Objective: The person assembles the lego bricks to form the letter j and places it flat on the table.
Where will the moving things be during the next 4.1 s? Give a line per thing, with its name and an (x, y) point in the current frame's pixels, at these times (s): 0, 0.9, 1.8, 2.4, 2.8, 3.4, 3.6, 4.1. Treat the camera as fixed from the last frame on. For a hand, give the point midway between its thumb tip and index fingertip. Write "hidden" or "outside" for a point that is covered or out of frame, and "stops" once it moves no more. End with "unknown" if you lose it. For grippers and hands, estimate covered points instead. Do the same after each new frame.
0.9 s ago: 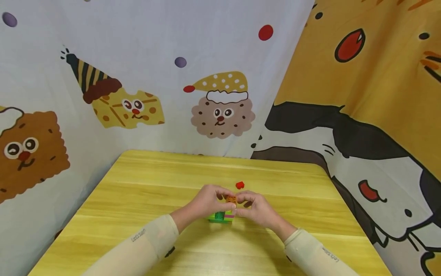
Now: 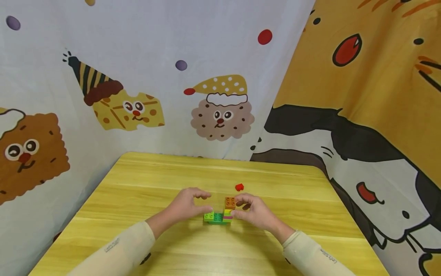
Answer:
left hand: (213, 204) (211, 217) (211, 216) (212, 215) (213, 219) (214, 221) (216, 222) (219, 227)
right hand: (232, 209) (233, 205) (232, 202) (232, 199) (232, 198) (232, 195) (233, 194) (232, 200)

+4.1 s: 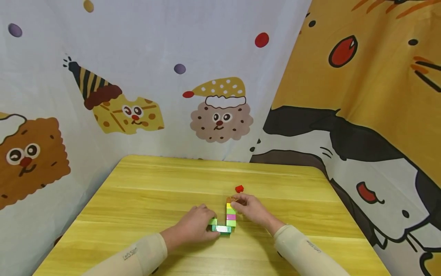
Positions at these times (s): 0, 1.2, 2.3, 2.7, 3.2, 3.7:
small red lego brick: (239, 189) (239, 189) (240, 186) (237, 185) (231, 189) (230, 192)
left hand: (219, 228) (216, 227) (211, 227) stops
right hand: (232, 202) (239, 201) (239, 191) (237, 187) (233, 186) (231, 191)

